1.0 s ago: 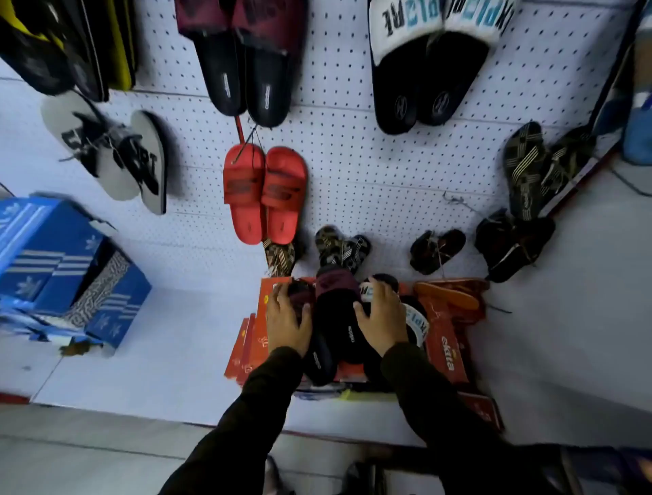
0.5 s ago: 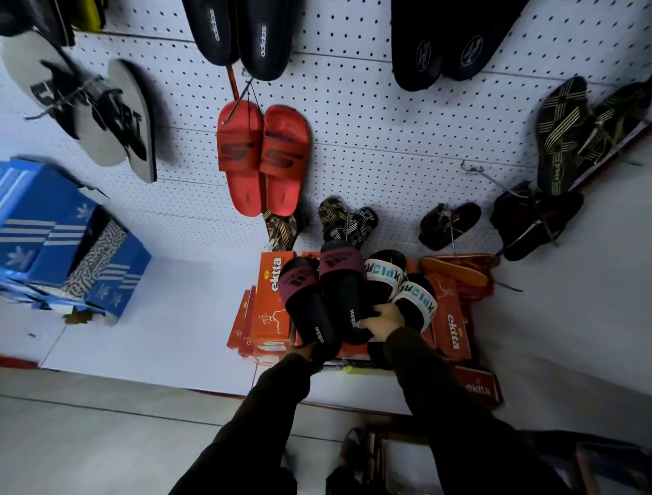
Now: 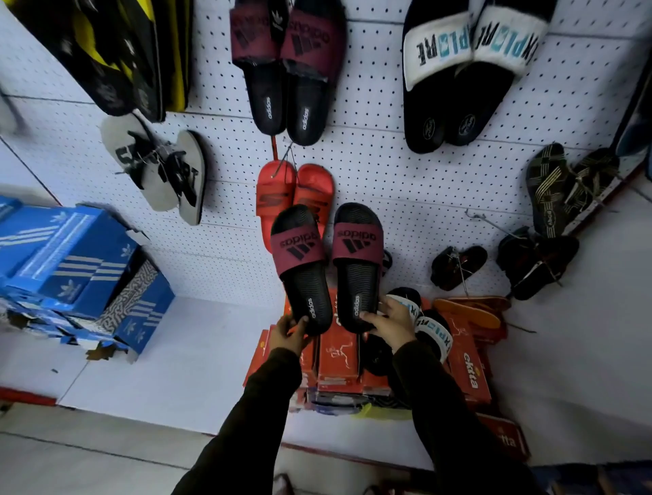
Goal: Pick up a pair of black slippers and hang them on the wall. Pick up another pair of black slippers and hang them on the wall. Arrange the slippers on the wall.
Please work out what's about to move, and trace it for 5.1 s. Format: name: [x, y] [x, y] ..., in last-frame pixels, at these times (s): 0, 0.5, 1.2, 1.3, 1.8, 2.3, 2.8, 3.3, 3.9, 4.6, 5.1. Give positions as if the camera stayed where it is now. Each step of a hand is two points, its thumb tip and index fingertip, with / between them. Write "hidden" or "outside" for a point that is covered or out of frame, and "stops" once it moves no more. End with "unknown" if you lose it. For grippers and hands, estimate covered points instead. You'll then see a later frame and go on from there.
pair of black slides with maroon Adidas straps: [329, 265] [287, 136] [264, 48] [265, 63] [275, 65] stops
pair of black slides with white Explore straps: [413, 327] [413, 327] [413, 327] [413, 327] [411, 331] [410, 334] [411, 334] [412, 299] [439, 182] [525, 33] [492, 77]
left hand: [305, 321]/[301, 318] [262, 215]/[254, 211] [233, 130]/[232, 130] [238, 141]/[239, 140] [269, 198]/[263, 195] [352, 329]/[347, 321] [379, 351]/[367, 347] [379, 333]/[367, 330] [386, 239]/[369, 227] [437, 112]/[418, 105] [433, 133]/[410, 116]
right hand: [359, 317]/[364, 300] [328, 206]/[341, 184] [303, 127]/[319, 112] [299, 134]/[318, 122] [324, 203]/[332, 193] [408, 354]/[430, 347] [409, 382]/[423, 370] [422, 355]/[429, 336] [449, 258]/[467, 234] [520, 138]/[544, 111] [509, 142]/[542, 120]

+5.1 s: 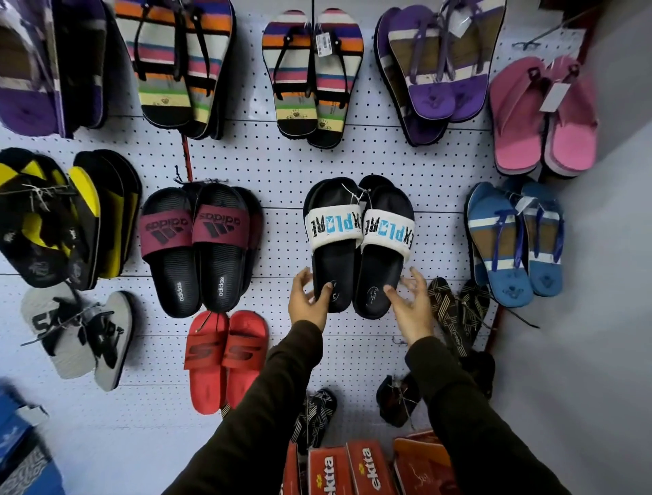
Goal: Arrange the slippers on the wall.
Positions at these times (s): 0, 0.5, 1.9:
pair of black slides with white Explore straps: [360, 246] [356, 234] [334, 234]
left hand: [329, 285]/[312, 272] [353, 249]/[341, 219] [182, 267]/[177, 237]
right hand: [387, 287]/[408, 269] [373, 251]/[379, 219] [212, 269]/[215, 236]

